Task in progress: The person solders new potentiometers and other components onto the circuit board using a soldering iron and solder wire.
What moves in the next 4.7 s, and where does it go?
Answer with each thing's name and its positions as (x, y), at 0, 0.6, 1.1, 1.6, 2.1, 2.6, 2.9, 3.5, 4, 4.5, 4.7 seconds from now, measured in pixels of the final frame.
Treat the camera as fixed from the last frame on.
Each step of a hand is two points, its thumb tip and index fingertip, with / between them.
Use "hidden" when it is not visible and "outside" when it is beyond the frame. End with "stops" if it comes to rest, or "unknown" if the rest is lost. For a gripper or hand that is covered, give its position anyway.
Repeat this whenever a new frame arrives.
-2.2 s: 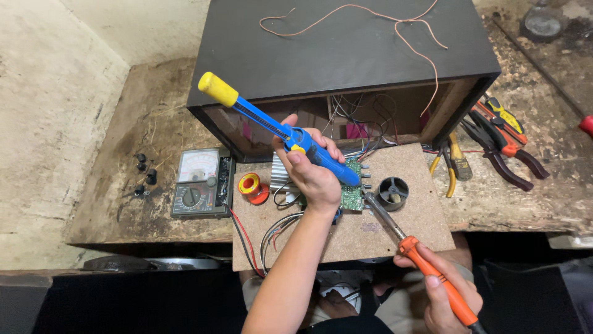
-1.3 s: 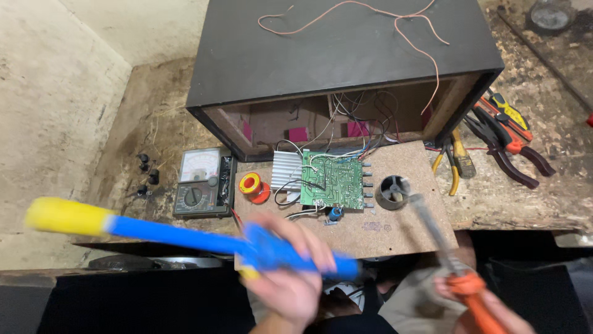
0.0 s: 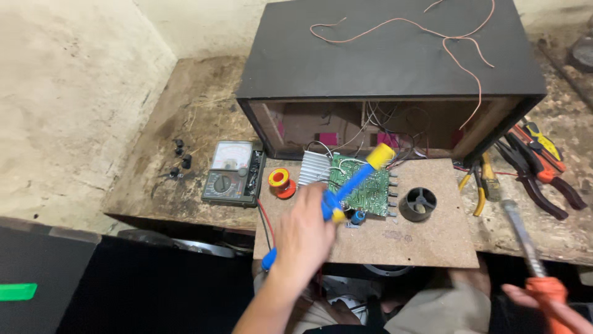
blue and yellow desoldering pump: (332, 202) (318, 196) (304, 180) (303, 185) (304, 184) (305, 184) (304, 185) (261, 186) (304, 148) (312, 146) (317, 147)
orange-handled soldering iron: (545, 289) (464, 284) (441, 277) (410, 241) (411, 236) stops
green circuit board with heatsink: (361, 187) (355, 185) (341, 177) (339, 173) (340, 171) (339, 171) (340, 171) (345, 155) stops
left hand: (329, 217)/(326, 193) (333, 203)/(314, 210) (317, 190)/(305, 197) (315, 189)/(302, 188) (315, 188)/(303, 183) (315, 188)/(305, 180) (315, 189)/(304, 180) (284, 203)/(270, 166) (302, 173)/(304, 133) (310, 170)/(311, 132) (321, 169)/(316, 133)
right hand: (515, 282)/(540, 293) (478, 333)/(474, 290) (459, 316)/(455, 278) (414, 267)/(416, 243) (419, 259)/(418, 238) (415, 261)/(416, 239) (417, 263)/(416, 239) (418, 262)/(418, 239) stops

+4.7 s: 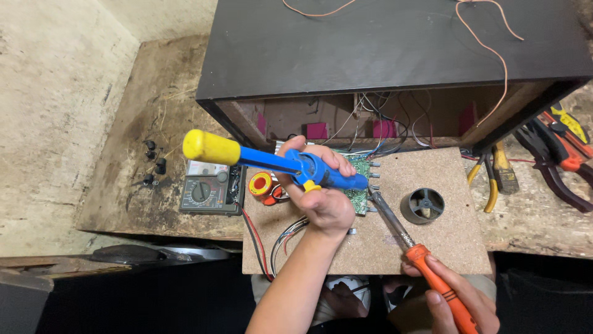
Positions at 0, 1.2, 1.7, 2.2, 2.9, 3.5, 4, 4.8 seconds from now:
blue and yellow desoldering pump: (301, 168) outside (392, 322) (270, 158) (282, 152) (282, 156) (296, 155) (466, 254)
orange-handled soldering iron: (419, 257) (468, 297) (517, 272) (421, 262) (428, 257) (423, 255) (426, 256) (548, 303)
left hand: (307, 204)/(301, 144) (448, 333)/outside (385, 332)/(405, 292) (258, 189)/(263, 129) (277, 175)/(274, 129) (281, 180)/(279, 130) (299, 166)/(300, 134) (393, 309)/(338, 221)
right hand: (430, 289)/(429, 257) (479, 299)/(477, 303) (533, 327)/(521, 276) (434, 291)/(430, 260) (441, 285)/(435, 256) (445, 282)/(434, 252) (445, 284)/(435, 254) (482, 264)/(483, 259)

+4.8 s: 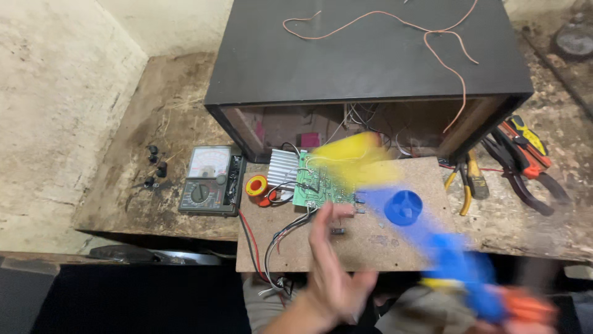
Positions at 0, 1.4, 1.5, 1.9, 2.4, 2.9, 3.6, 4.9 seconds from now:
blue and yellow desoldering pump: (449, 260) (571, 152) stops
orange-handled soldering iron: (525, 306) outside stops
green circuit board with heatsink: (324, 183) (338, 149) (333, 153) (329, 169) (334, 172) (337, 171) (339, 170) (355, 152)
small metal potentiometer: hidden hidden hidden (365, 177) (370, 182) (373, 182) (372, 181) (380, 152)
left hand: (370, 273)/(326, 204) (355, 176)/(335, 161) (353, 177)/(335, 162) (354, 192)/(334, 181) (358, 194)/(342, 183) (361, 192)/(344, 183) (357, 189)/(341, 181) (367, 156)/(352, 140)
right hand: (465, 272)/(467, 267) outside outside/(589, 78) (370, 184)/(358, 172) (373, 187)/(365, 181) (374, 190)/(371, 185) (373, 192)/(370, 182) (370, 169)/(375, 168)

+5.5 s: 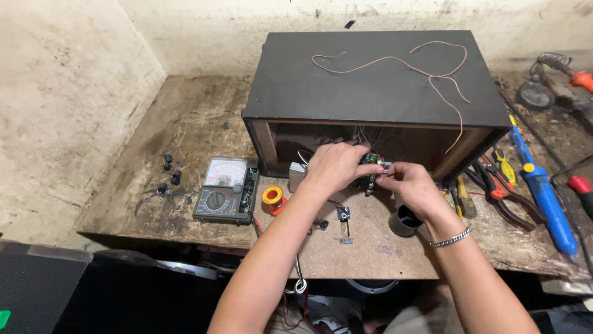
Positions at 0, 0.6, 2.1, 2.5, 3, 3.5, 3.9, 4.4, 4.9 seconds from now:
green circuit board with heatsink: (367, 167) (368, 167) (357, 204) stops
small metal potentiometer: (386, 169) (386, 171) (405, 233) (397, 246) (393, 246) (362, 233) (366, 207) (357, 204) (360, 206)
yellow brush with red tip: (464, 194) (464, 194) (464, 194) (464, 194) (464, 194) (466, 188) (426, 217) (418, 211) (398, 217)
left hand: (381, 169)/(365, 158) (383, 169)/(363, 163) (397, 249)/(389, 214) (404, 257)/(399, 236) (393, 257)/(389, 240) (369, 240)/(357, 232) (370, 211)/(364, 202) (360, 208)/(355, 198) (361, 212)/(357, 201)
right hand: (377, 183)/(379, 182) (378, 185)/(380, 185) (414, 239)/(416, 226) (411, 243)/(405, 238) (404, 248)/(400, 234) (459, 197)/(477, 198) (398, 217)/(395, 205) (387, 207)/(383, 203) (376, 213)/(371, 207)

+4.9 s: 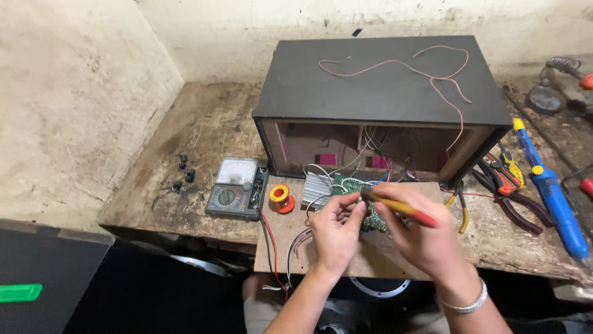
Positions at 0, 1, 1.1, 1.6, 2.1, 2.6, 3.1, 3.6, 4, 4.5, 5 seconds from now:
small metal potentiometer: (362, 199) (339, 197) (342, 195) (333, 189) (353, 208) (343, 201) (353, 205) (362, 214) (332, 204) (350, 207) (356, 211)
yellow brush with red tip: (397, 206) (388, 213) (386, 212) (440, 208) (446, 217) (396, 220) (435, 209) (406, 234) (533, 171) hidden hidden
orange and black utility knife: (504, 176) (504, 176) (504, 176) (504, 176) (504, 176) (504, 176) (504, 176) (504, 176) (503, 170) (501, 163) (431, 213)
left hand: (363, 205)/(359, 194) (339, 202)/(334, 193) (343, 199)/(339, 190) (334, 199)/(333, 188) (352, 212)/(355, 206) (337, 199)/(344, 207) (347, 202)/(356, 206) (359, 217)/(353, 206) (330, 209)/(325, 200) (353, 212)/(348, 202) (361, 215)/(351, 207)
right hand: (375, 202)/(370, 196) (362, 215)/(362, 201) (365, 209)/(366, 194) (404, 201)/(402, 189) (437, 220)/(435, 204) (371, 212)/(370, 195) (398, 206)/(397, 191) (379, 227)/(381, 209) (515, 180)/(511, 181) (495, 171)/(524, 165) (419, 229)/(430, 199)

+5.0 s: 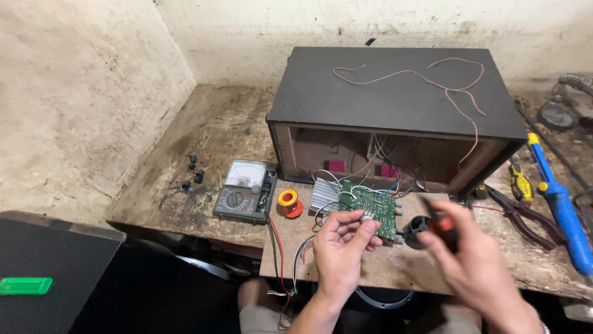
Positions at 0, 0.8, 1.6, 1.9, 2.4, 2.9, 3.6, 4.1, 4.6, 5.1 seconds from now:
small metal potentiometer: (367, 218) (368, 211) (365, 209) (365, 211) (368, 206) (358, 197) (366, 196) stops
orange and black utility knife: (443, 224) (400, 197) (381, 207) (391, 204) (384, 203) (376, 191) (381, 193) (383, 195) (387, 195) (389, 187)
left hand: (372, 223)/(362, 214) (372, 219)/(365, 213) (369, 214)/(362, 209) (367, 214)/(361, 209) (369, 212)/(362, 207) (361, 201)/(355, 196) (369, 198)/(364, 192) (358, 192)/(376, 197) (358, 199)/(372, 215) (359, 197)/(374, 215)
right hand: (430, 240)/(442, 209) (395, 217)/(398, 208) (388, 219)/(397, 218) (393, 214)/(401, 212) (388, 214)/(398, 212) (381, 202)/(389, 205) (388, 200)/(393, 205) (389, 210)/(385, 195) (394, 207)/(388, 201) (392, 202)/(390, 197)

